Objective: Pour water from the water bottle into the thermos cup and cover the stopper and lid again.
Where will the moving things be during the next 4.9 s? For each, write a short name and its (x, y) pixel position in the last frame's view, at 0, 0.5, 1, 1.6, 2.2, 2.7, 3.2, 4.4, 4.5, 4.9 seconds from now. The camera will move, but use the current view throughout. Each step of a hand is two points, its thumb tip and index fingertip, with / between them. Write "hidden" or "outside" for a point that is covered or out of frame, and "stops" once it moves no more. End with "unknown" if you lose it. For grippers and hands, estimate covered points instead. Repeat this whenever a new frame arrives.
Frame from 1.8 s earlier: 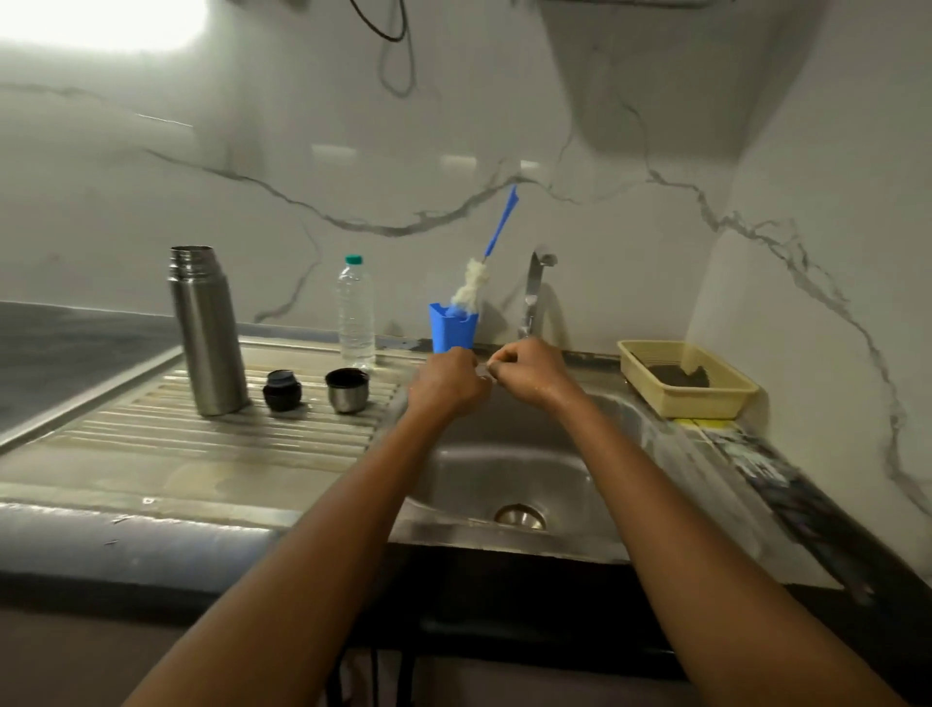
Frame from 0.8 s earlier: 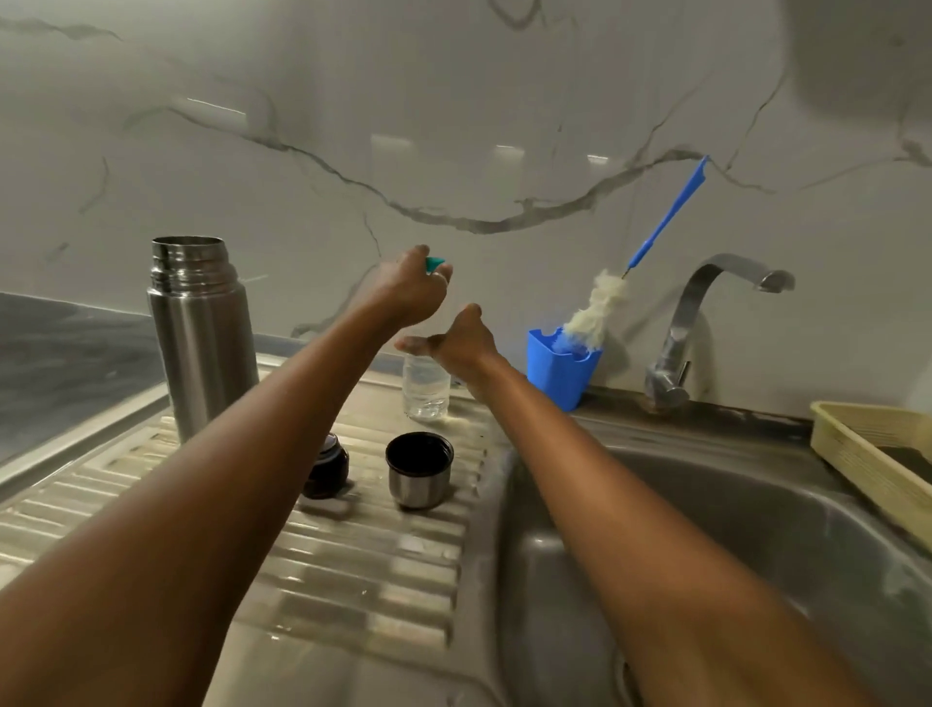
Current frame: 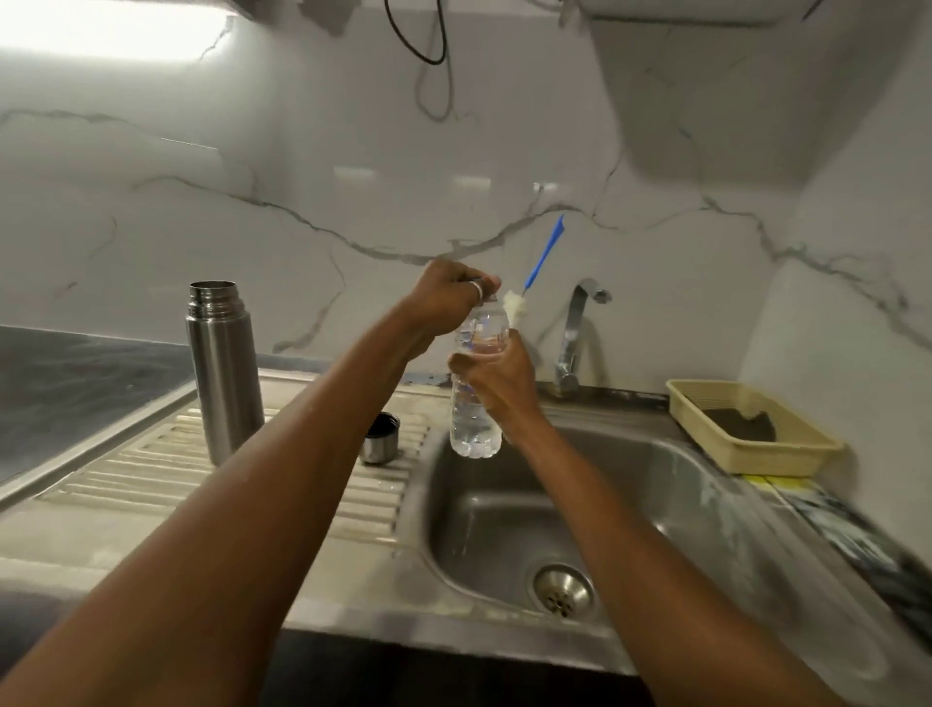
clear plastic water bottle: (479, 373) (495, 418) (497, 433) (504, 437) (503, 443) (495, 449) (497, 446) (362, 390) (361, 391) (379, 369)
teal bottle cap: (488, 289) (502, 328) (502, 350) (469, 327) (441, 399) (433, 410) (425, 421) stops
steel thermos body: (224, 373) (224, 373) (224, 373) (224, 373) (224, 373) (224, 373) (224, 373) (224, 374) (225, 374) (225, 301)
left hand: (494, 279)/(494, 292) (530, 320)/(510, 335) (521, 341)/(513, 360) (482, 330)/(468, 318) (435, 388)/(444, 380) (428, 398)/(427, 398) (427, 387)/(432, 385) (275, 374)/(192, 359) (272, 373)/(198, 361) (265, 305)/(199, 285)
right hand: (449, 361)/(480, 338) (464, 408)/(501, 378) (467, 420)/(501, 393) (472, 427)/(506, 399) (474, 428)/(506, 406) (467, 435)/(495, 412) (468, 433)/(497, 410) (311, 372)/(360, 348) (311, 374)/(359, 348) (333, 349)/(380, 325)

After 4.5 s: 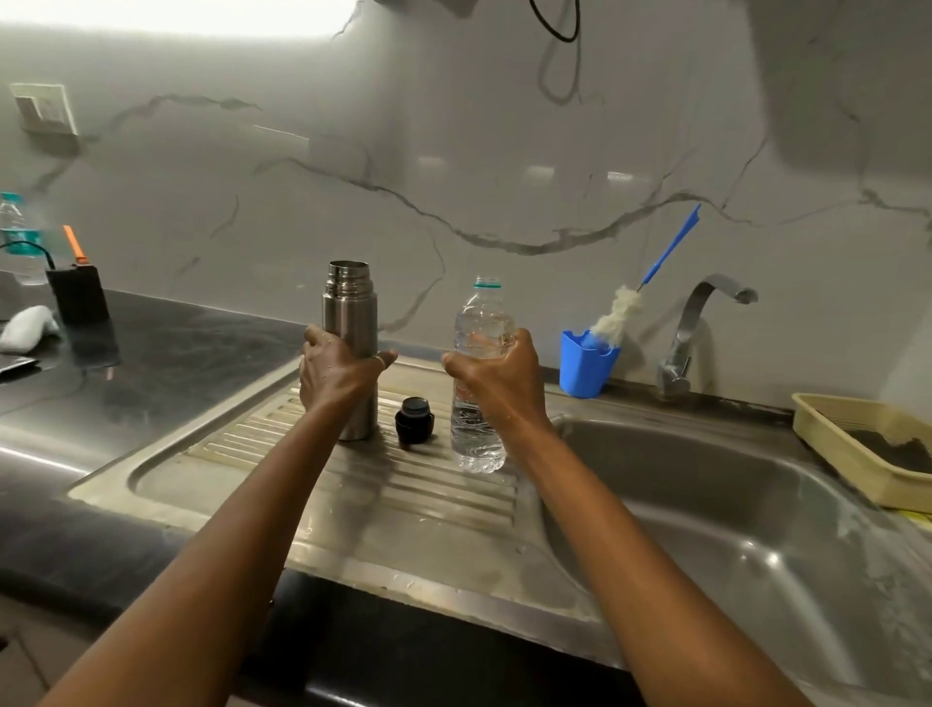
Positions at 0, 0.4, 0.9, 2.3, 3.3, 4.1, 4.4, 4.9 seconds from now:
clear plastic water bottle: (481, 376) (503, 356) (713, 373) (776, 359) (747, 344) (750, 339) (747, 335) (755, 333)
steel thermos body: (351, 350) (363, 279) (573, 340) (623, 454) (625, 461) stops
left hand: (393, 352)/(326, 335) (399, 285)/(340, 262) (620, 347)/(551, 316) (639, 480)/(616, 435) (652, 485)/(623, 438) stops
right hand: (444, 356)/(486, 333) (469, 333)/(511, 311) (672, 345)/(712, 316) (743, 375)/(702, 344) (733, 370)/(677, 338) (729, 362)/(678, 333) (728, 358)/(683, 334) (732, 362)/(688, 330)

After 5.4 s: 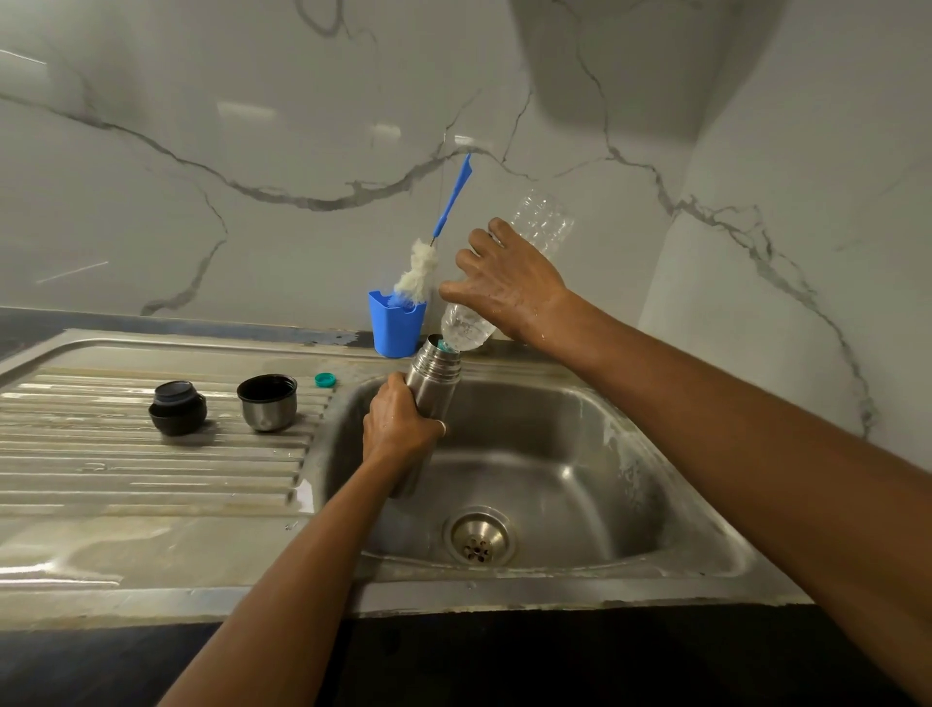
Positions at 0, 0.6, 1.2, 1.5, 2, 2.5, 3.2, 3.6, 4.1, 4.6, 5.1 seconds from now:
clear plastic water bottle: (504, 273) (508, 268) (500, 258) (500, 256) (531, 334) (477, 329) (318, 296) (290, 293) (287, 313) stops
steel thermos body: (419, 415) (420, 416) (421, 415) (422, 413) (419, 405) (366, 341) (150, 244) (141, 225) (139, 254) (79, 266) (52, 278)
left hand: (445, 427)/(415, 391) (444, 427)/(414, 390) (446, 428)/(415, 393) (444, 426)/(414, 391) (447, 412)/(410, 380) (407, 348)/(352, 304) (207, 251)/(126, 206) (191, 237)/(125, 196) (185, 262)/(125, 224) (134, 267)/(59, 225) (113, 280)/(30, 237)
right hand: (497, 299)/(455, 278) (500, 306)/(458, 273) (495, 280)/(456, 264) (493, 286)/(453, 261) (491, 353)/(522, 299) (428, 333)/(451, 310) (285, 284)/(342, 258) (258, 288)/(311, 264) (255, 317)/(310, 286) (233, 314)/(247, 289) (150, 411)/(171, 389)

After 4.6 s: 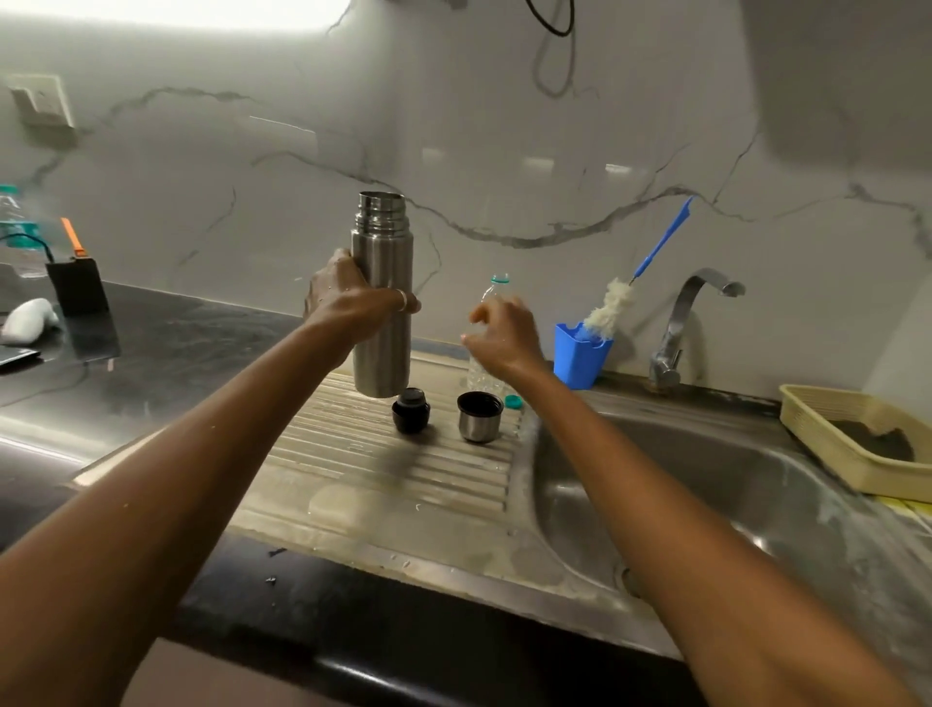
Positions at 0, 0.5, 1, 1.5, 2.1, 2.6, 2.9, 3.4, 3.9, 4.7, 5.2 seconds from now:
steel thermos body: (382, 294) (369, 304) (461, 297) (592, 419) (604, 452) (610, 450) (610, 451) stops
black thermos stopper: (411, 411) (402, 416) (532, 401) (694, 390) (657, 362) (651, 364) (650, 365) (648, 381) stops
left hand: (418, 298)/(372, 264) (409, 308)/(358, 272) (508, 300)/(450, 264) (629, 424)/(578, 387) (630, 466)/(600, 423) (637, 464)/(606, 421) stops
right hand: (466, 338)/(476, 318) (397, 411)/(409, 394) (515, 401)/(532, 392) (685, 389)/(705, 364) (659, 391)/(659, 342) (669, 391)/(635, 344) (665, 377)/(633, 344) (660, 398)/(627, 365) (619, 370)/(650, 375) (635, 391)/(626, 367) (621, 381)/(638, 375)

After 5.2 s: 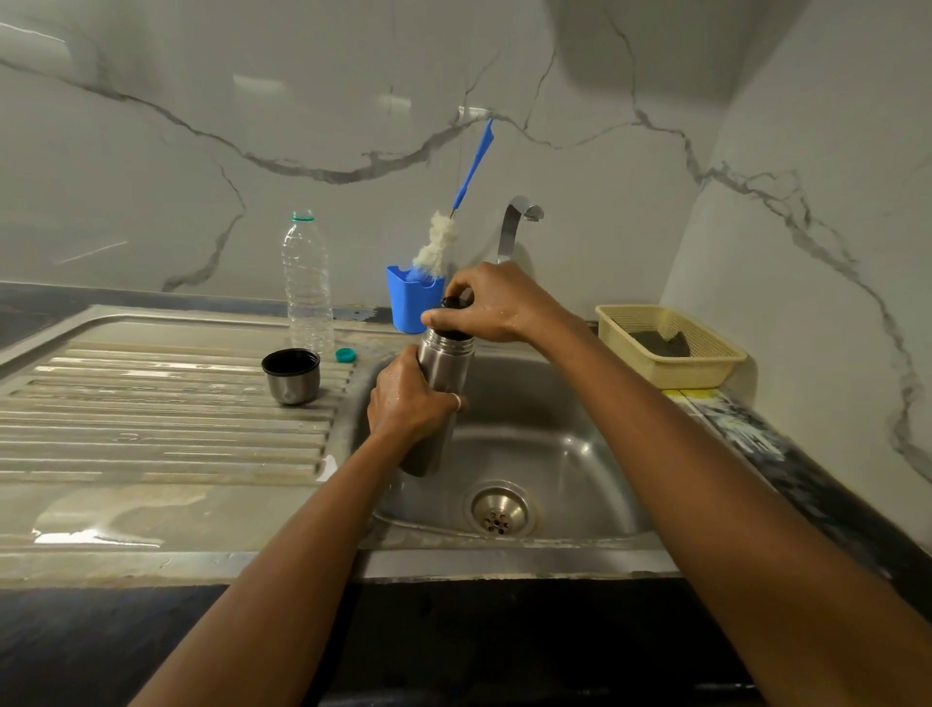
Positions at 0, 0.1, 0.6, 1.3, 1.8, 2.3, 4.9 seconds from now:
steel cup-shaped thermos lid: (293, 376) (293, 376) (293, 376) (293, 376) (293, 376) (293, 376) (384, 263)
right hand: (425, 316)/(448, 308) (418, 306)/(456, 315) (417, 300)/(456, 316) (444, 335)/(427, 298) (419, 326)/(440, 301) (416, 300)/(450, 301) (360, 266)/(393, 225)

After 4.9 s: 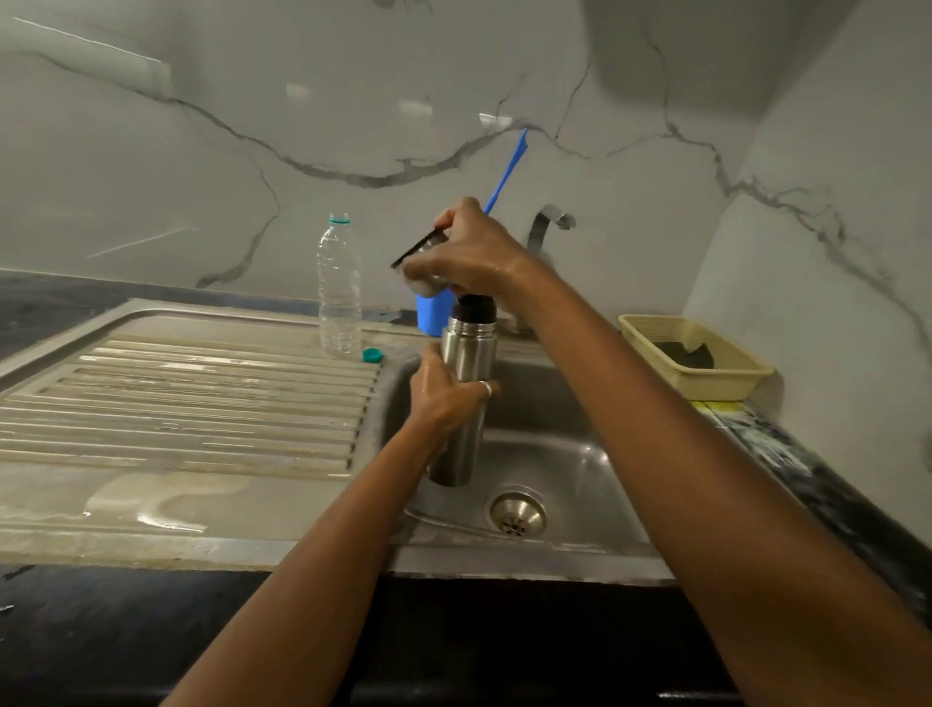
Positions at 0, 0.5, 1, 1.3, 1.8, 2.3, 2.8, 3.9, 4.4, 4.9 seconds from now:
steel cup-shaped thermos lid: (427, 265) (491, 265) (486, 303) (481, 312) stops
right hand: (404, 267)/(435, 229) (483, 293)/(491, 260) (480, 315)/(467, 286) (465, 315)/(466, 298) (469, 309)/(480, 288) (524, 278)/(512, 300) (543, 290)/(522, 305) (479, 326)/(495, 297) (461, 329)/(495, 303) (477, 332)/(492, 305)

